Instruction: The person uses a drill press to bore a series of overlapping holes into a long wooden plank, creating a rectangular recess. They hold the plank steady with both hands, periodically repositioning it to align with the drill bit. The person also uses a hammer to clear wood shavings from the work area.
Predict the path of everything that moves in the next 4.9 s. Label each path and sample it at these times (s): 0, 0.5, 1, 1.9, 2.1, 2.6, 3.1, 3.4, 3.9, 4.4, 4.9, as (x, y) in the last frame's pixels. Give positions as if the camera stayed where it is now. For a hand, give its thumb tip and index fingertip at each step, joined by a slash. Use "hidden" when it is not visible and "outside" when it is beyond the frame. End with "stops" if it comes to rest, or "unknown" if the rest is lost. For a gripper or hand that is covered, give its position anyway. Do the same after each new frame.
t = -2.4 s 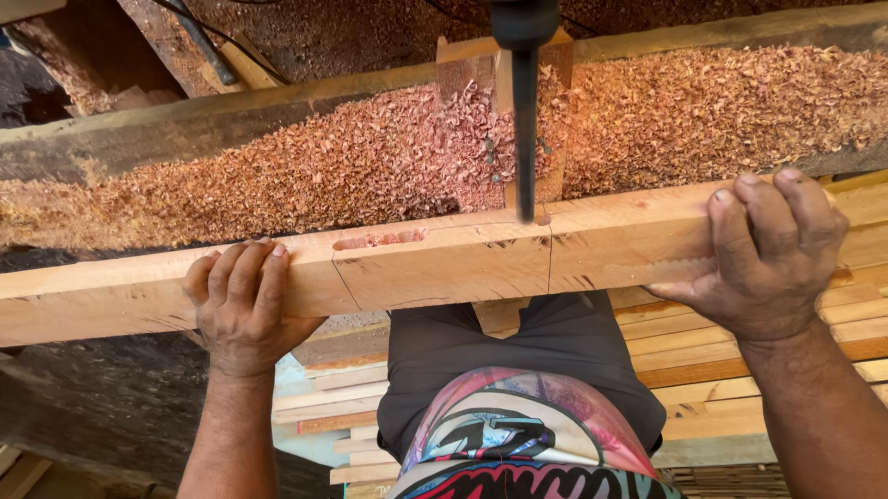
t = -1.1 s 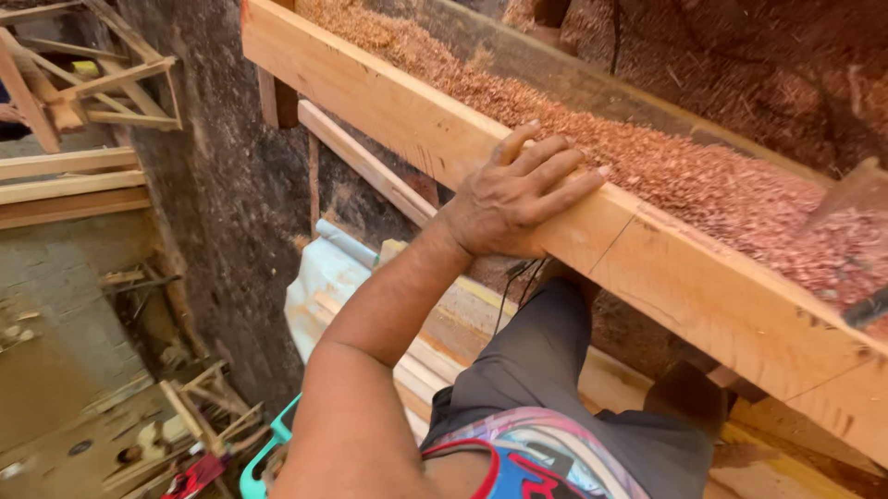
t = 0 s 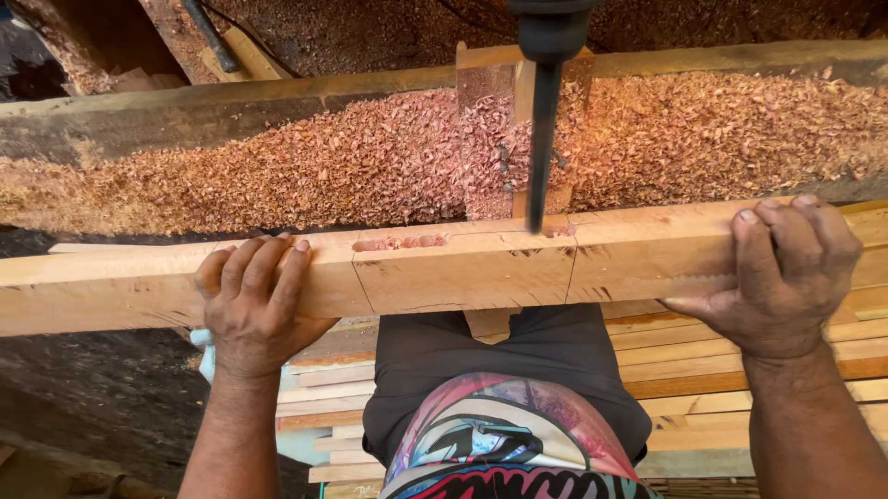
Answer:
long wooden plank with pencil marks: (386, 272) (387, 265) (383, 256) (398, 270) (397, 271) (396, 267) (394, 260) (394, 254) (407, 277) (413, 266) (407, 265)
left hand: (331, 282)/(304, 239) (328, 275)/(307, 233) (334, 270)/(299, 222) (342, 283)/(321, 239) (346, 282)/(321, 241) (338, 283)/(318, 236) (343, 277)/(317, 230) (354, 280)/(317, 217) (358, 297)/(334, 247) (312, 277)/(263, 237) (327, 276)/(262, 238)
right hand: (654, 289)/(741, 213) (654, 284)/(755, 207) (661, 279)/(768, 196) (654, 285)/(749, 219) (653, 287)/(748, 220) (660, 291)/(758, 211) (681, 283)/(773, 203) (679, 278)/(776, 199) (656, 289)/(761, 214) (649, 270)/(747, 223) (638, 286)/(744, 212)

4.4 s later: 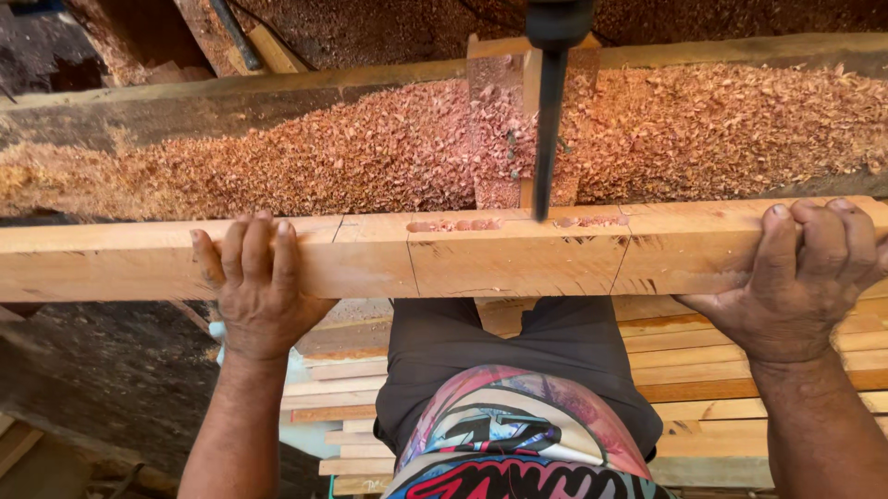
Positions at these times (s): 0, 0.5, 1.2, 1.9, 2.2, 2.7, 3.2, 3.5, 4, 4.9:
long wooden plank with pencil marks: (430, 256) (425, 255) (424, 251) (421, 244) (428, 259) (435, 259) (434, 255) (434, 251) (439, 237) (449, 260)
left hand: (331, 266)/(286, 224) (346, 265)/(285, 225) (342, 261)/(284, 222) (346, 257)/(277, 206) (352, 271)/(289, 215) (357, 268)/(305, 224) (356, 265)/(302, 224) (354, 263)/(295, 218) (355, 264)/(300, 206) (362, 267)/(322, 228)
right hand: (669, 267)/(773, 220) (657, 283)/(771, 208) (664, 283)/(778, 196) (660, 275)/(788, 185) (656, 292)/(758, 223) (670, 288)/(774, 219) (660, 287)/(781, 210) (666, 284)/(786, 203) (679, 260)/(809, 189) (678, 293)/(796, 221)

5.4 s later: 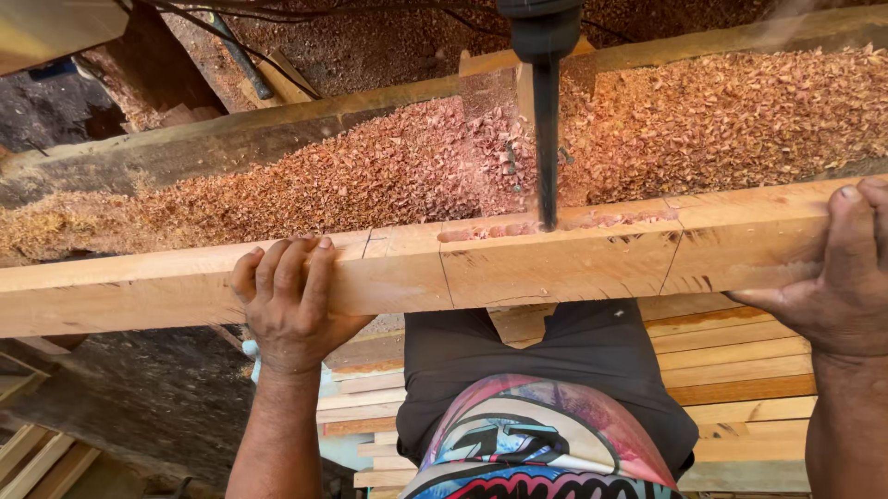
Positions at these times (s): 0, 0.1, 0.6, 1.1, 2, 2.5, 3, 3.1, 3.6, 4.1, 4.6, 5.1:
long wooden plank with pencil marks: (458, 263) (459, 263) (460, 260) (462, 257) (447, 251) (457, 253) (464, 259) (457, 243) (462, 236) (463, 240) (473, 234) (490, 237)
left hand: (380, 280)/(328, 240) (376, 278)/(328, 240) (385, 278)/(329, 235) (389, 283)/(323, 229) (372, 270)/(320, 228) (373, 270)/(330, 226) (378, 284)/(333, 215) (379, 275)/(330, 215) (388, 265)/(336, 203) (396, 277)/(331, 203) (370, 236)/(339, 168) (387, 239)/(364, 180)
right hand: (723, 279)/(839, 199) (721, 280)/(839, 197) (715, 266)/(835, 180) (725, 267)/(853, 173) (702, 268)/(826, 176) (705, 274)/(809, 204) (704, 277)/(811, 207) (701, 279)/(805, 218) (702, 269)/(810, 199) (707, 274)/(813, 212) (669, 298)/(781, 254) (694, 288)/(807, 243)

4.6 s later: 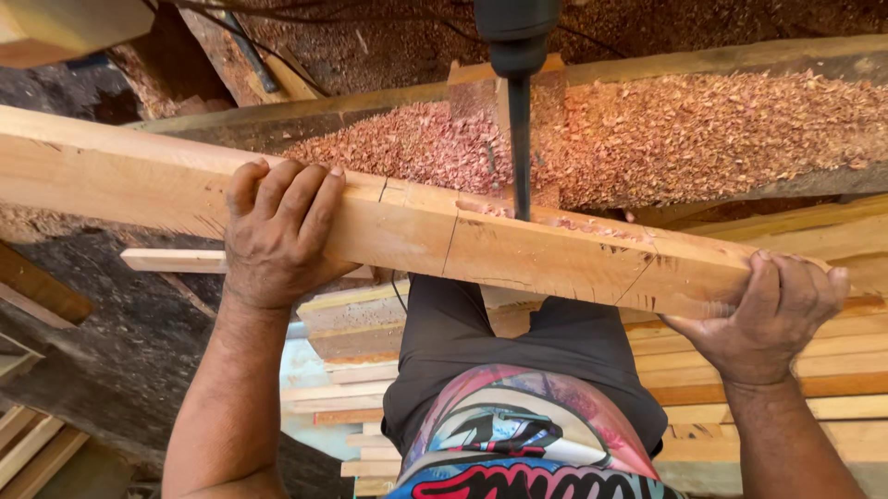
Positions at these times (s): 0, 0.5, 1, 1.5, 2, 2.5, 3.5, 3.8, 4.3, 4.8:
long wooden plank with pencil marks: (461, 236) (477, 239) (496, 263) (477, 246) (484, 256) (495, 250) (476, 250) (472, 255) (447, 248) (450, 241)
left hand: (363, 235)/(333, 171) (378, 239)/(357, 182) (409, 259)/(375, 211) (408, 270)/(354, 205) (405, 275)/(362, 224) (406, 271)/(366, 222) (404, 278)/(349, 225) (399, 274)/(346, 221) (373, 275)/(322, 218) (375, 260)/(322, 199)
right hand: (650, 302)/(755, 263) (674, 293)/(779, 253) (689, 290)/(788, 249) (713, 276)/(821, 215) (727, 271)/(822, 216) (748, 274)/(846, 193) (731, 259)/(828, 191) (720, 252)/(811, 200) (687, 275)/(780, 205) (681, 272)/(778, 215)

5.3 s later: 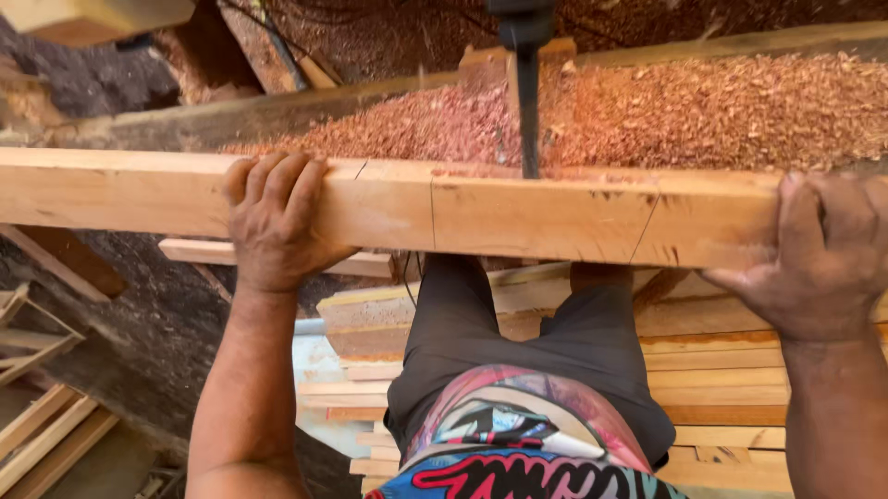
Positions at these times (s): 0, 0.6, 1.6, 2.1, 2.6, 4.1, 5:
long wooden plank with pencil marks: (444, 208) (438, 252) (437, 245) (471, 243) (500, 244) (438, 267) (442, 272)
left hand: (359, 226)/(317, 168) (374, 281)/(315, 215) (367, 267)/(310, 218) (384, 246)/(351, 189) (413, 262)/(377, 202) (205, 296)/(221, 265) (222, 312)/(241, 286)
right hand: (688, 255)/(793, 190) (665, 291)/(754, 228) (682, 273)/(772, 202) (705, 294)/(802, 238) unknown

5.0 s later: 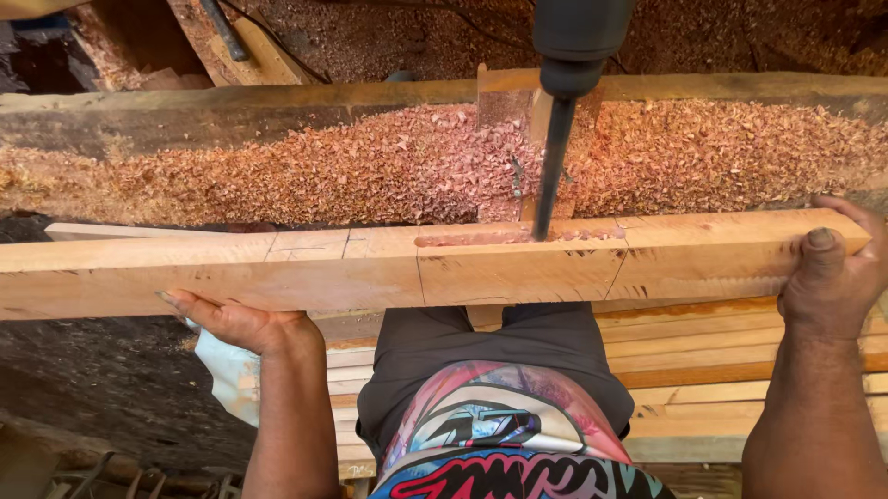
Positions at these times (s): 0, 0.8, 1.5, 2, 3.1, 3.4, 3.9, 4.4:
long wooden plank with pencil marks: (433, 265) (424, 259) (410, 245) (407, 244) (430, 248) (476, 238) (499, 243) (420, 249)
left hand: (172, 303)/(187, 270) (127, 284)/(142, 246) (121, 270)/(140, 234) (122, 280)/(134, 254) (153, 282)/(163, 248) (204, 274)/(214, 236) (215, 273)/(229, 254) (135, 286)/(153, 248)
right hand: (814, 249)/(822, 210) (824, 235)/(819, 207) (780, 247)/(799, 202) (776, 240)/(799, 195) (813, 230)/(837, 187) (855, 228)/(880, 189) (871, 250)/outside (797, 240)/(816, 202)

